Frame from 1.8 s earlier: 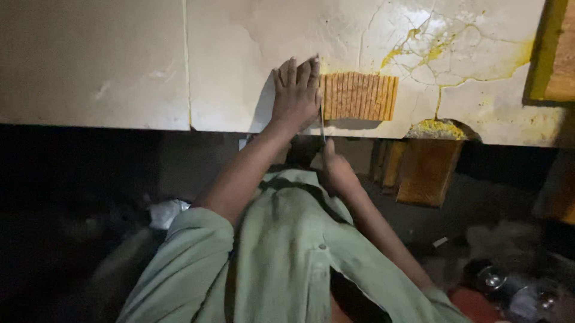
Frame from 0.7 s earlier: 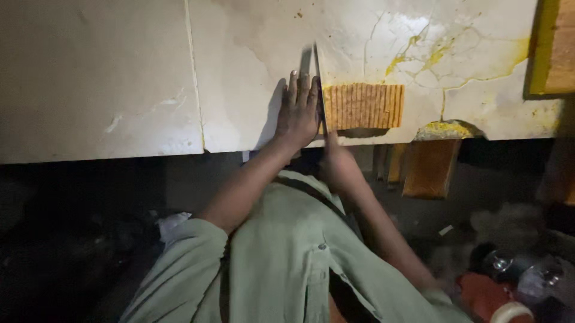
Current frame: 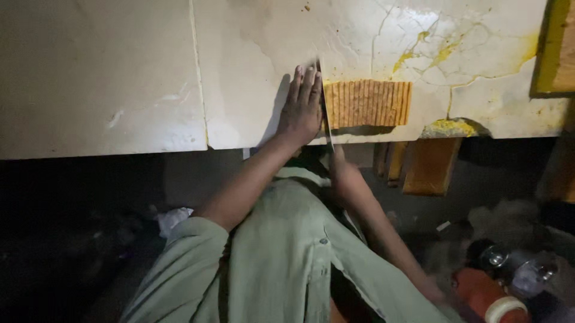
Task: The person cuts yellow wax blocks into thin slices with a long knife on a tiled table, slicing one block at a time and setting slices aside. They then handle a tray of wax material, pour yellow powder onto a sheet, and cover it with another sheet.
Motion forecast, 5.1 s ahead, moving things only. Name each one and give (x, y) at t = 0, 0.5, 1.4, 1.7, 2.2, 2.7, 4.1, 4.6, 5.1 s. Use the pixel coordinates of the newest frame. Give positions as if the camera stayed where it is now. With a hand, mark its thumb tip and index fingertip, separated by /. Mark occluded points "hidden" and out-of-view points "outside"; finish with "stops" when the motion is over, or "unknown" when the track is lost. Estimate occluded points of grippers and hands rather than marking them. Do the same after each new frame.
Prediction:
long knife: (325, 112) (318, 66) (325, 136) (313, 89) (315, 132) (309, 100) (405, 65) (340, 41) outside
yellow-brown wax block: (352, 103) (352, 103) (352, 103) (352, 103) (352, 103) (352, 103) (352, 103) (283, 85) (25, 11)
left hand: (319, 103)/(316, 73) (314, 99)/(313, 70) (312, 104)/(309, 72) (309, 102)/(306, 69) (307, 106)/(303, 73) (302, 102)/(300, 73) (370, 37)/outside (255, 120)/(227, 93) (145, 73)/(102, 67)
right hand: (315, 182)/(334, 138) (317, 131)/(326, 119) (325, 190)/(332, 166) (313, 156)/(323, 135) (305, 189)/(319, 165) (309, 172)/(317, 142) (415, 120)/(421, 107) (343, 97)/(346, 85) (167, 41)/(148, 22)

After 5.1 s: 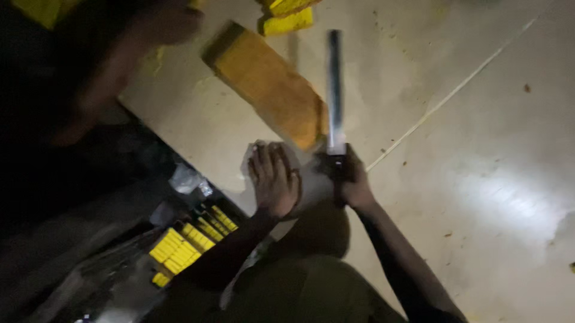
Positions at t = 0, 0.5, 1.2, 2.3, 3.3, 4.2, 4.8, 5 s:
long knife: (335, 103) (396, 231) outside outside outside (416, 318) (403, 317) (442, 308)
left hand: (296, 171)/(274, 145) (289, 167)/(276, 146) outside outside outside outside outside/(437, 313) (421, 322)/(441, 311)
right hand: (332, 171)/(333, 148) (414, 279)/(418, 270) outside outside outside outside outside outside

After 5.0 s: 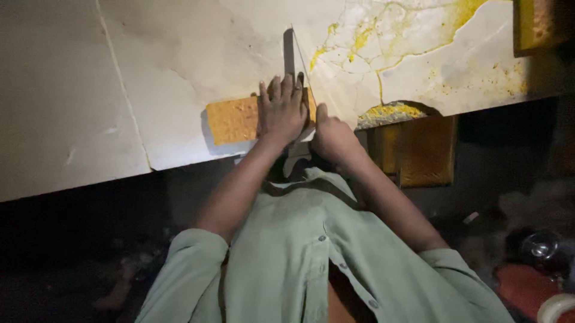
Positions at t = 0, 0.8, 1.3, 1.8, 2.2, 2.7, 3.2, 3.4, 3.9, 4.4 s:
long knife: (305, 76) (301, 72) (306, 85) (312, 122) (292, 80) (297, 82) (302, 119) (288, 77) (297, 113) (305, 140)
left hand: (304, 103)/(298, 76) (303, 109)/(296, 81) (304, 106)/(293, 76) (301, 109)/(290, 78) (296, 109)/(286, 82) (296, 105)/(282, 74) (293, 109)/(280, 79) (291, 107)/(278, 77) (290, 110)/(278, 80) (286, 112)/(275, 81)
right hand: (318, 137)/(324, 117) (315, 139)/(321, 114) (310, 151)/(325, 128) (327, 182)/(329, 152) (296, 150)/(305, 125) (307, 151)/(317, 124) (315, 180)/(320, 153) (294, 143)/(307, 124) (312, 170)/(317, 146) (304, 205)/(321, 169)

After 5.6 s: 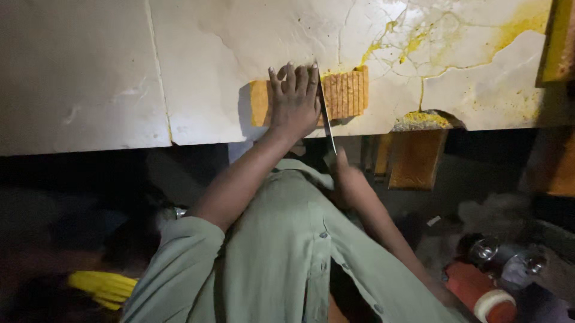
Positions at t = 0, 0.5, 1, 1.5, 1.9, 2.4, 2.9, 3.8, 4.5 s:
long knife: (326, 115) (313, 58) (315, 80) (318, 118) (305, 70) (303, 64) (304, 101) (294, 68) (289, 63)
left hand: (317, 100)/(313, 65) (311, 95)/(307, 65) (312, 96)/(305, 63) (309, 100)/(302, 67) (303, 99)/(298, 67) (297, 95)/(292, 61) (299, 98)/(291, 65) (291, 93)/(281, 63) (285, 97)/(278, 64)
right hand: (320, 184)/(340, 140) (311, 135)/(327, 108) (315, 149)/(327, 122) (320, 185)/(330, 158) (304, 146)/(319, 119) (302, 134)/(314, 109) (310, 155)/(316, 139) (300, 135)/(308, 107) (293, 138)/(306, 104)

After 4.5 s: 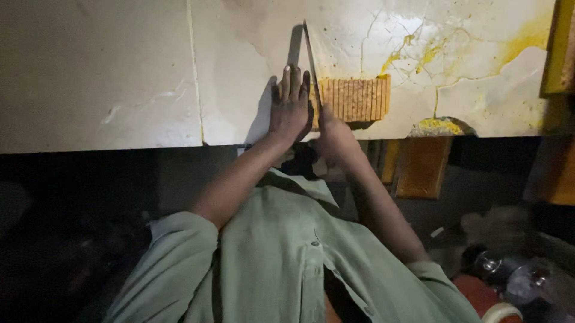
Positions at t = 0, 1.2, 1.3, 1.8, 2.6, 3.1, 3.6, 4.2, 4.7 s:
long knife: (314, 72) (309, 100) (307, 76) (308, 118) (301, 83) (303, 124) (303, 127) (293, 70) (289, 92)
left hand: (309, 103)/(303, 72) (307, 105)/(298, 73) (303, 101)/(299, 70) (301, 106)/(296, 75) (295, 102)/(293, 71) (295, 105)/(288, 74) (290, 103)/(285, 71) (285, 102)/(274, 77) (288, 106)/(280, 79)
right hand: (315, 141)/(328, 110) (314, 162)/(322, 131) (312, 147)/(321, 117) (315, 172)/(321, 145) (305, 151)/(313, 127) (302, 184)/(312, 154) (310, 181)/(314, 158) (288, 139)/(300, 120) (284, 151)/(296, 129)

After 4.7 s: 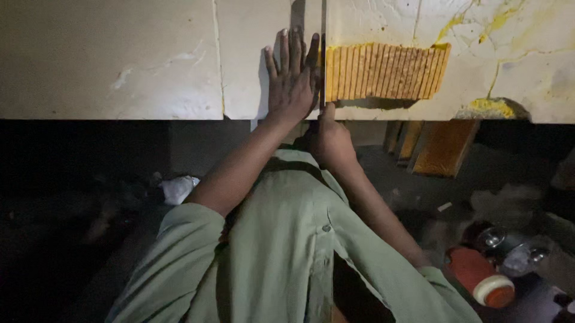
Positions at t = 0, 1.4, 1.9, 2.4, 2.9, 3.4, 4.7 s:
long knife: (323, 56) (456, 74) outside outside outside outside (553, 150)
yellow-brown wax block: (379, 73) (379, 73) (362, 65) outside outside stops
left hand: (320, 72)/(313, 38) outside (317, 107)/(298, 68) (155, 36)/(95, 22) (168, 51)/(126, 28) (291, 90)/(266, 59) outside
right hand: (311, 126)/(328, 101) (419, 132)/(435, 119) (417, 77)/(421, 63) (262, 6)/outside outside (559, 70)/(572, 64) (539, 182)/(541, 184)

